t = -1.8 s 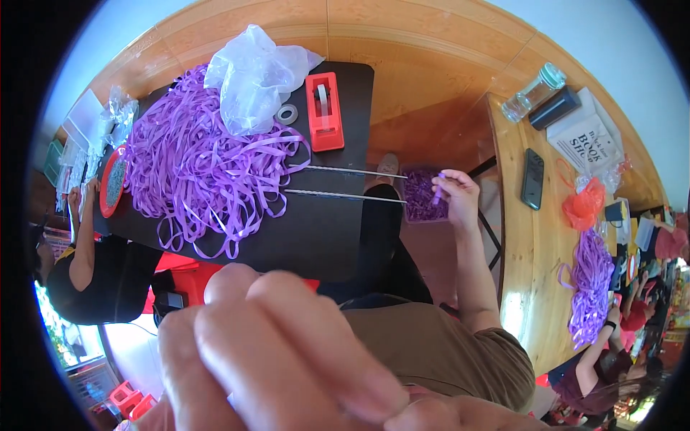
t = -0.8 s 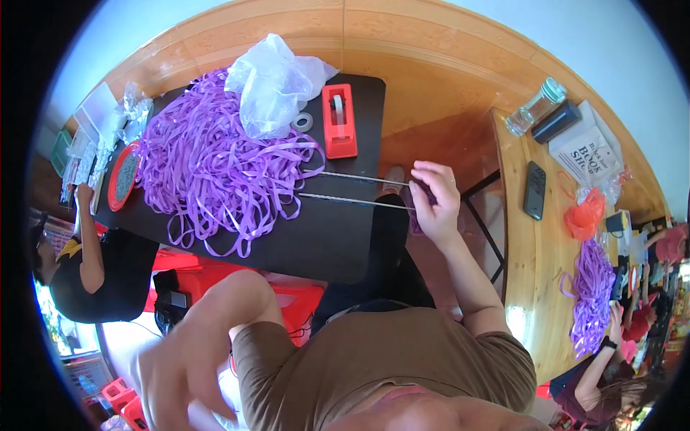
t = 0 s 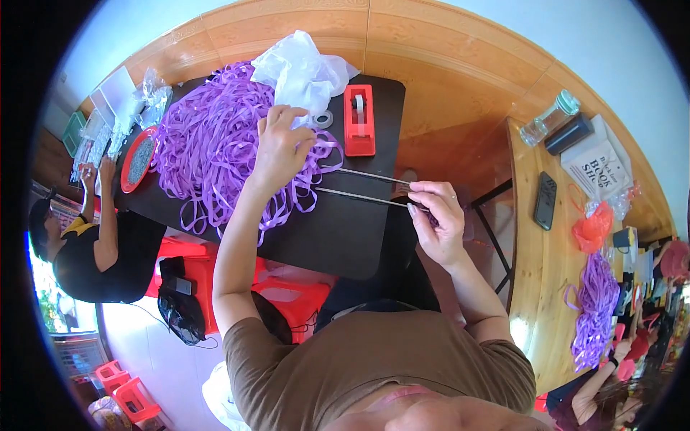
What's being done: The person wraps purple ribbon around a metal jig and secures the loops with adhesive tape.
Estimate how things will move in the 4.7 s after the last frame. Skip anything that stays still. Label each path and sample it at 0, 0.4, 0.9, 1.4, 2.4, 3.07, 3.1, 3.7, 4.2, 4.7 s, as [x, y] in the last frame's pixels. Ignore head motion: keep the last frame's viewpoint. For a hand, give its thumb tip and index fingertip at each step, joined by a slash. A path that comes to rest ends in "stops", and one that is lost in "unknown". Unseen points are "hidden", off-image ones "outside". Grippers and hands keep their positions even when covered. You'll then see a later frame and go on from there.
long purple ribbon strip: hidden [392, 146] [436, 202] [471, 211] [466, 237] [446, 248] [446, 247] [427, 254] [425, 253] [420, 261]
left hand: [310, 143]/[311, 138] [379, 127]/[391, 119] [327, 201]/[334, 182] [434, 251]/[436, 209] [428, 255]/[436, 260] [422, 251]/[430, 252] [422, 251]/[430, 252] [425, 251]/[429, 249] [424, 251]/[423, 255] [427, 245]/[429, 261]
right hand: [416, 207]/[416, 196] [384, 170]/[388, 129] [498, 201]/[488, 190] [520, 211]/[503, 196] [510, 217]/[507, 209] [477, 228]/[472, 215] [475, 229]/[470, 215] [437, 254]/[438, 246] stops

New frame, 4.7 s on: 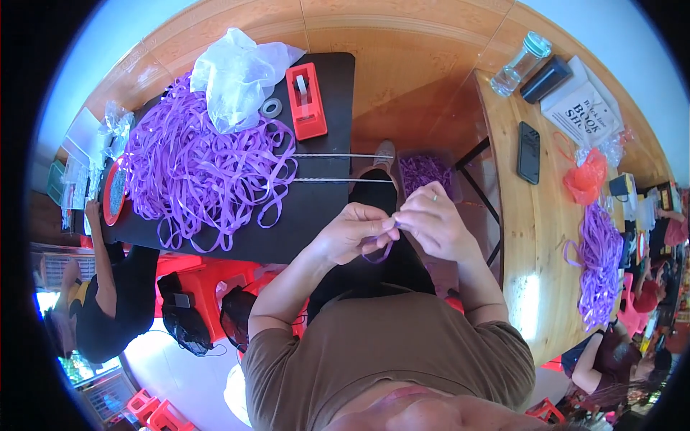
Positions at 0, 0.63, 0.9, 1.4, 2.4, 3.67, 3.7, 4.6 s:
long purple ribbon strip: [386, 239] [408, 220] [408, 217] [387, 208] [384, 211] [391, 229] [391, 233] [363, 177]
left hand: [390, 220]/[397, 237] [398, 236]/[408, 233] [395, 243]/[404, 236] [357, 211]/[361, 193] [358, 193]/[362, 181] [388, 222]/[391, 221] [387, 222]/[389, 221] [181, 190]/[184, 182]
right hand: [405, 230]/[401, 220] [427, 196]/[429, 187] [427, 189]/[427, 185] [416, 200]/[416, 201] [415, 206]/[414, 212] [398, 223]/[391, 207] [399, 223]/[391, 208] [548, 186]/[545, 181]

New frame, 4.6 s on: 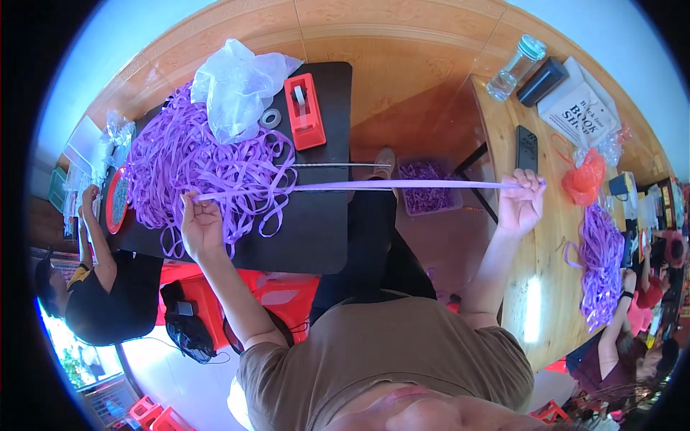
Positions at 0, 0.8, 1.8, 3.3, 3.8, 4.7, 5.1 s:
long purple ribbon strip: [361, 185] [356, 195] [354, 199] [350, 205] [348, 209] [351, 208] [350, 213]
left hand: [183, 200]/[186, 192] [183, 208]/[190, 207] [175, 216]/[176, 209] [181, 214]/[180, 205] [181, 213]/[185, 211] [175, 223]/[177, 217] [174, 225]/[178, 219]
right hand: [546, 188]/[542, 184] [530, 187]/[526, 186] [531, 190]/[529, 184] [531, 204]/[530, 198] unknown

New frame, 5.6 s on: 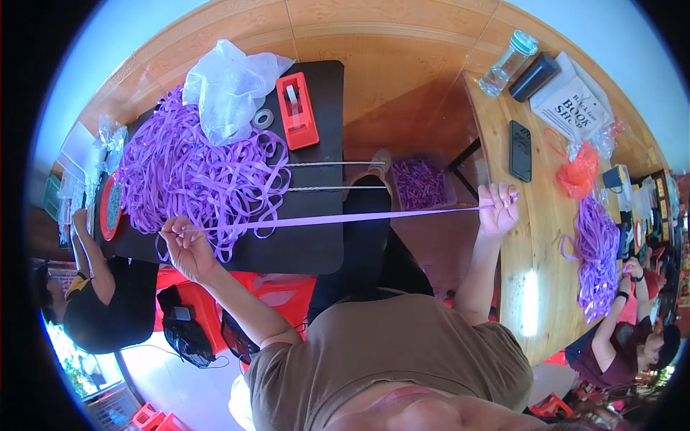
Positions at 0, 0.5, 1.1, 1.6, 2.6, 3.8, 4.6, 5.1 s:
long purple ribbon strip: [343, 218] [341, 218] [387, 261] [389, 230] [382, 237] [395, 208] [386, 181] [367, 183]
left hand: [161, 236]/[165, 231] [161, 235]/[166, 231] [285, 224]/[292, 214] [387, 235]/[388, 223] [383, 234]/[385, 231] [392, 215]/[402, 213] [390, 202]/[395, 196] [372, 200]/[379, 194]
right hand: [515, 199]/[515, 197] [515, 197]/[514, 197] [522, 194]/[516, 189] [402, 231]/[396, 222] [396, 230]/[393, 228] [404, 177]/[400, 168] [377, 154]/[374, 146] [359, 161]/[356, 156]

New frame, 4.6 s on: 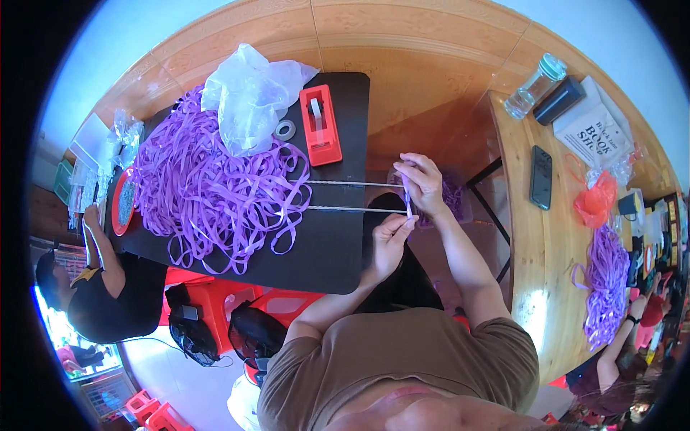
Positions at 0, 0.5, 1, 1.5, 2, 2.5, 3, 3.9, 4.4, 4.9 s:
long purple ribbon strip: [408, 203] [388, 203] [390, 228] [385, 241] [386, 243] [387, 237] [387, 240] [388, 249] stops
left hand: [410, 224]/[416, 218] [392, 221]/[399, 215] [390, 259]/[397, 255] [388, 267]/[394, 265] [385, 265]/[388, 261] [390, 275]/[394, 270] [389, 280]/[386, 264] [388, 306]/[392, 305] [392, 308]/[398, 308] [397, 315]/[401, 314]
right hand: [400, 175]/[398, 166] [381, 180]/[379, 174] [399, 263]/[399, 259] [385, 305]/[383, 307] [387, 307]/[383, 308] [413, 257]/[410, 247] [394, 258]/[387, 250] stops

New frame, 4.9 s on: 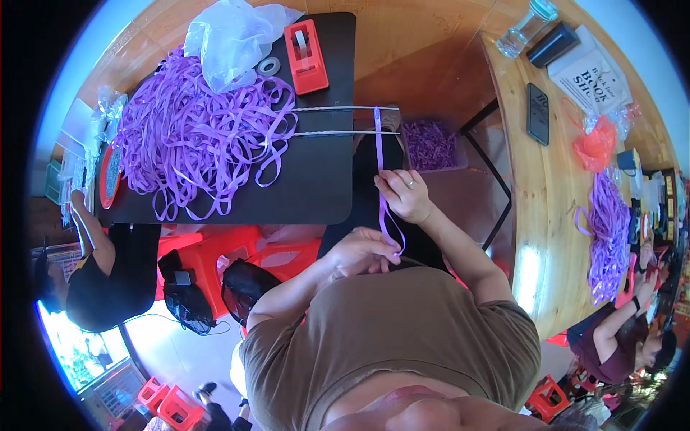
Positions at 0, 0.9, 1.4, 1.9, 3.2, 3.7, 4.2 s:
long purple ribbon strip: [382, 183] [383, 183] [384, 181] [384, 182] [385, 180] [383, 176] [381, 169]
left hand: [393, 251]/[397, 251] [394, 260]/[396, 263] [387, 258]/[390, 262] [378, 227]/[382, 220] [380, 148]/[384, 144] [381, 155]/[386, 151] [379, 163]/[383, 162]
right hand: [386, 192]/[378, 181] [386, 176]/[383, 182] [384, 236]/[381, 236] [379, 257]/[384, 258] [386, 249]/[383, 243] [386, 241]/[383, 238] [382, 234]/[378, 234]

